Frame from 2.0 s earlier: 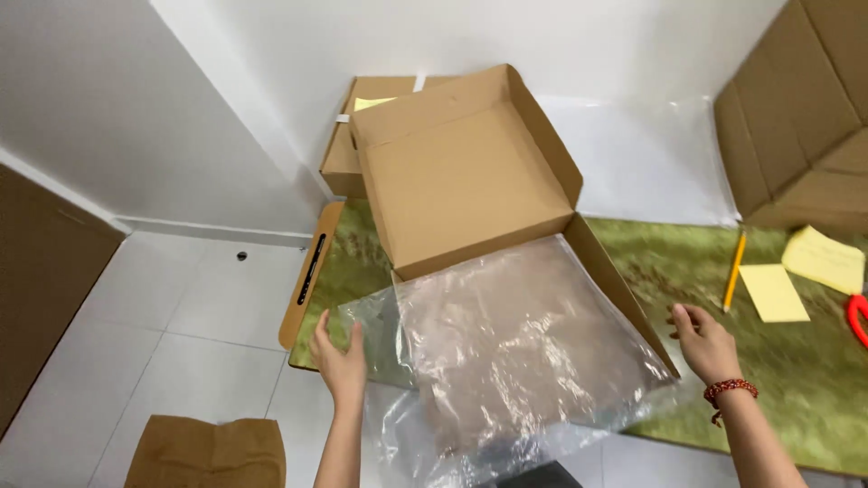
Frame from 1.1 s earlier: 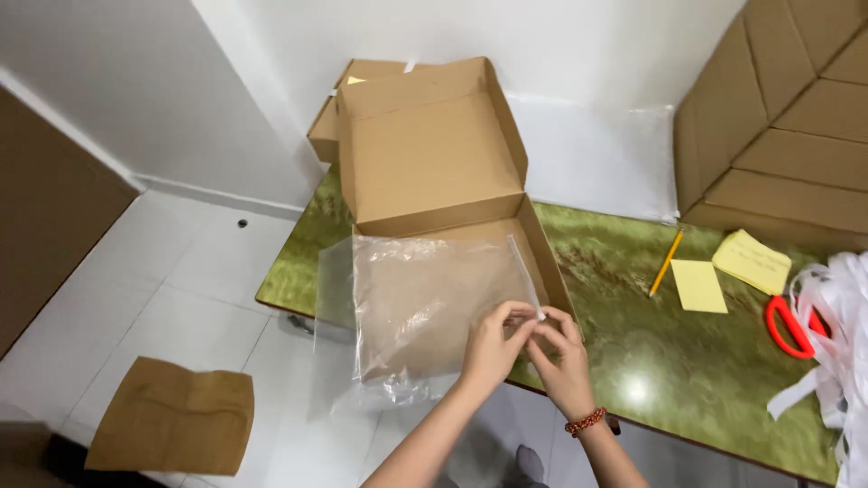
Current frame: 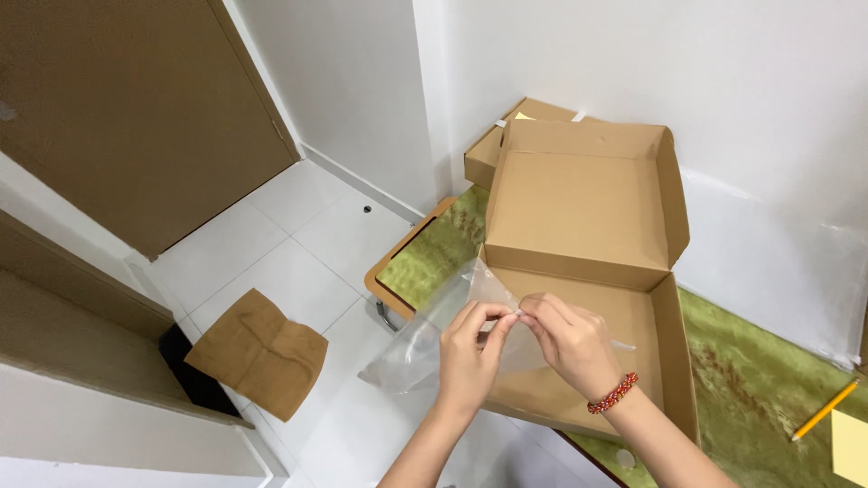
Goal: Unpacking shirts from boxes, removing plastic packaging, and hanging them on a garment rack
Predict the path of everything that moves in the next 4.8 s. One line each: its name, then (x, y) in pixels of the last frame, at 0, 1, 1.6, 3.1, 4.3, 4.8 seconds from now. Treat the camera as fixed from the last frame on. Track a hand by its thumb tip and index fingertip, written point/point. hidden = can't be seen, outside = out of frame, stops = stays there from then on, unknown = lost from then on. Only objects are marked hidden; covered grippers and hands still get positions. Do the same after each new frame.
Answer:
clear plastic zip bag: (441, 332) (485, 302) (546, 345) (808, 194) (743, 239) (746, 242)
left hand: (511, 317)/(513, 323) (502, 312)/(508, 324) (432, 332)/(417, 328) (713, 184)/(702, 168) (694, 270)/(671, 247) (649, 257)/(652, 246)
right hand: (525, 316)/(524, 316) (625, 311)/(627, 288) (671, 389)/(639, 351) outside (823, 311)/(821, 291) (710, 274)/(714, 259)

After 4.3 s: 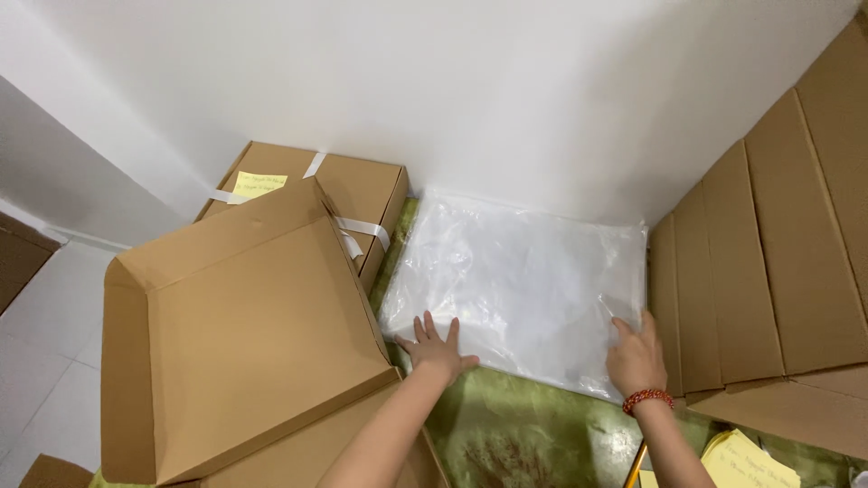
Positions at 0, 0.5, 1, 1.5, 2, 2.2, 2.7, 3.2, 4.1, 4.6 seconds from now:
brown cardboard mailer box: (264, 380) (264, 380) (299, 429) (273, 471) outside outside outside outside outside (213, 469)
left hand: (477, 359)/(454, 323) (371, 454)/(375, 428) outside outside outside outside outside outside outside outside/(48, 419)
right hand: (615, 349)/(610, 319) (496, 357)/(499, 326) (352, 278)/(370, 282) (383, 362)/(401, 364) outside outside outside outside (402, 444)/(396, 367) (384, 468)/(434, 373)

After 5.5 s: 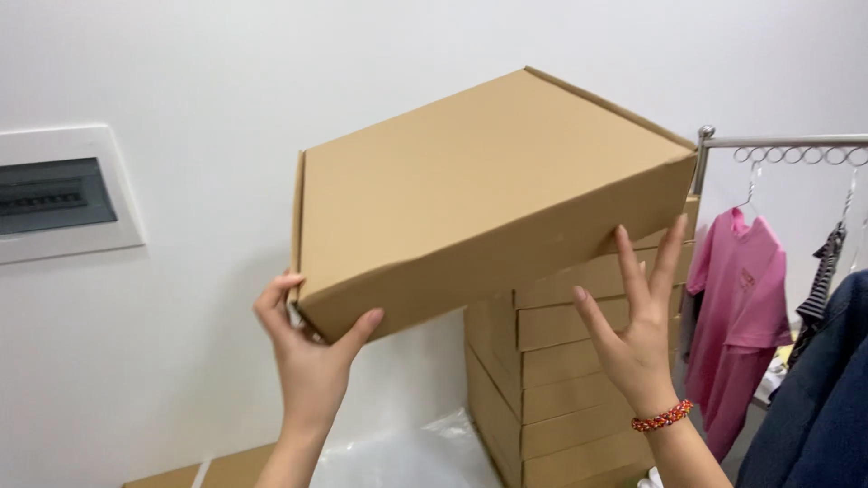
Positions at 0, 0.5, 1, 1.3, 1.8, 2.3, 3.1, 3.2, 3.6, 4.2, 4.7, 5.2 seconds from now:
brown cardboard mailer box: (488, 197) (602, 177) (587, 175) hidden hidden hidden hidden hidden hidden hidden hidden hidden
brown cardboard mailer box: (217, 470) (217, 470) (217, 470) (217, 470) (217, 470) outside outside outside outside outside outside outside
left hand: (376, 317)/(300, 283) (549, 199)/(508, 165) (483, 270)/(461, 222) outside/(347, 487) outside outside outside outside outside outside outside outside
right hand: (577, 293)/(619, 232) (610, 256)/(630, 203) (583, 245)/(593, 207) (514, 323)/(528, 282) outside outside outside outside outside outside outside outside

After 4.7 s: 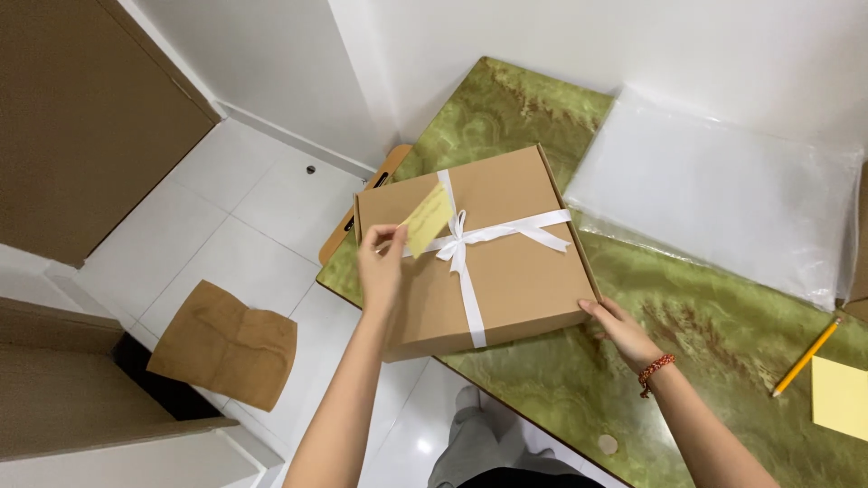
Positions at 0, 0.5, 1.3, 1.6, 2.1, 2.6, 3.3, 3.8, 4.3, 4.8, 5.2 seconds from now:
white ribbon: (458, 240) (458, 240) (458, 240) (458, 240) (458, 240) (458, 240) (458, 240) (470, 249) (476, 251) (493, 248) (516, 247)
yellow handwritten sticky note: (427, 220) (633, 306) outside outside outside outside stops
left hand: (405, 229)/(401, 230) (633, 288)/(628, 287) (856, 427)/(841, 410) (830, 422)/(824, 414) (804, 411)/(804, 406) (770, 398)/(767, 393) (546, 293)/(544, 281) (474, 274)/(466, 279) (398, 288)/(400, 293) (469, 216)/(464, 215) (595, 122)/(604, 106)
right hand: (582, 304)/(595, 303) (690, 322)/(692, 307) outside outside outside outside (664, 297)/(662, 274) (547, 257)/(552, 253) (662, 245)/(667, 245) (551, 274)/(542, 267) (486, 318)/(482, 300)

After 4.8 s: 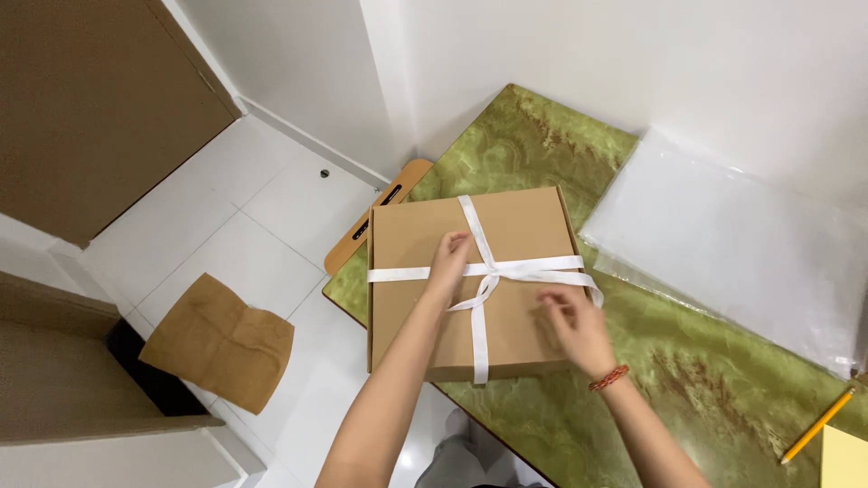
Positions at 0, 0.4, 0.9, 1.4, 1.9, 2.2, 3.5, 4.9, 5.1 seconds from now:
brown cardboard mailer box: (477, 282) (477, 282) (477, 282) (484, 286) (496, 285) (505, 278) (498, 252) (455, 247) (455, 242)
white ribbon: (492, 270) (516, 271) (513, 265) (517, 269) (598, 244) (601, 254) (524, 296) (611, 331) (618, 357)
left hand: (472, 236)/(467, 234) (606, 157)/(616, 141) (403, 292)/(376, 270) (391, 314)/(379, 340) (405, 315)/(396, 333) (409, 314)/(399, 330) (421, 277)/(394, 298) (377, 280)/(375, 300) (384, 280)/(382, 303)
right hand: (548, 304)/(540, 296) (478, 341)/(477, 323) (498, 313)/(500, 301) (503, 314)/(499, 312) (672, 329)/(676, 303) (505, 286)/(511, 251) (468, 305)/(470, 276) (589, 376)/(597, 363) (666, 446)/(681, 436)

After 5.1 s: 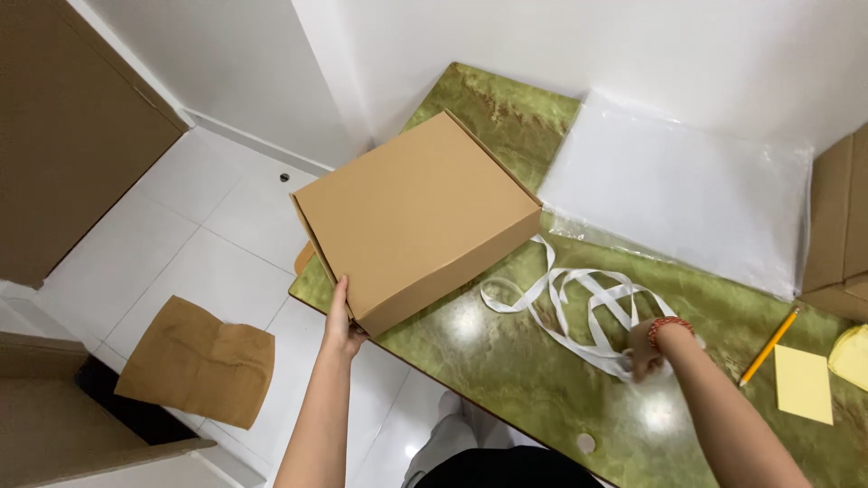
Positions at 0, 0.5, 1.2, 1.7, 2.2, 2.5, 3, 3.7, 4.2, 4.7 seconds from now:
white ribbon: (590, 312) (763, 337) outside outside outside outside outside outside outside outside
left hand: (347, 264)/(351, 290) (373, 299)/(378, 293) outside outside outside outside outside outside outside (534, 455)/(538, 426)
right hand: (641, 387)/(653, 376) outside outside outside outside outside outside outside outside outside

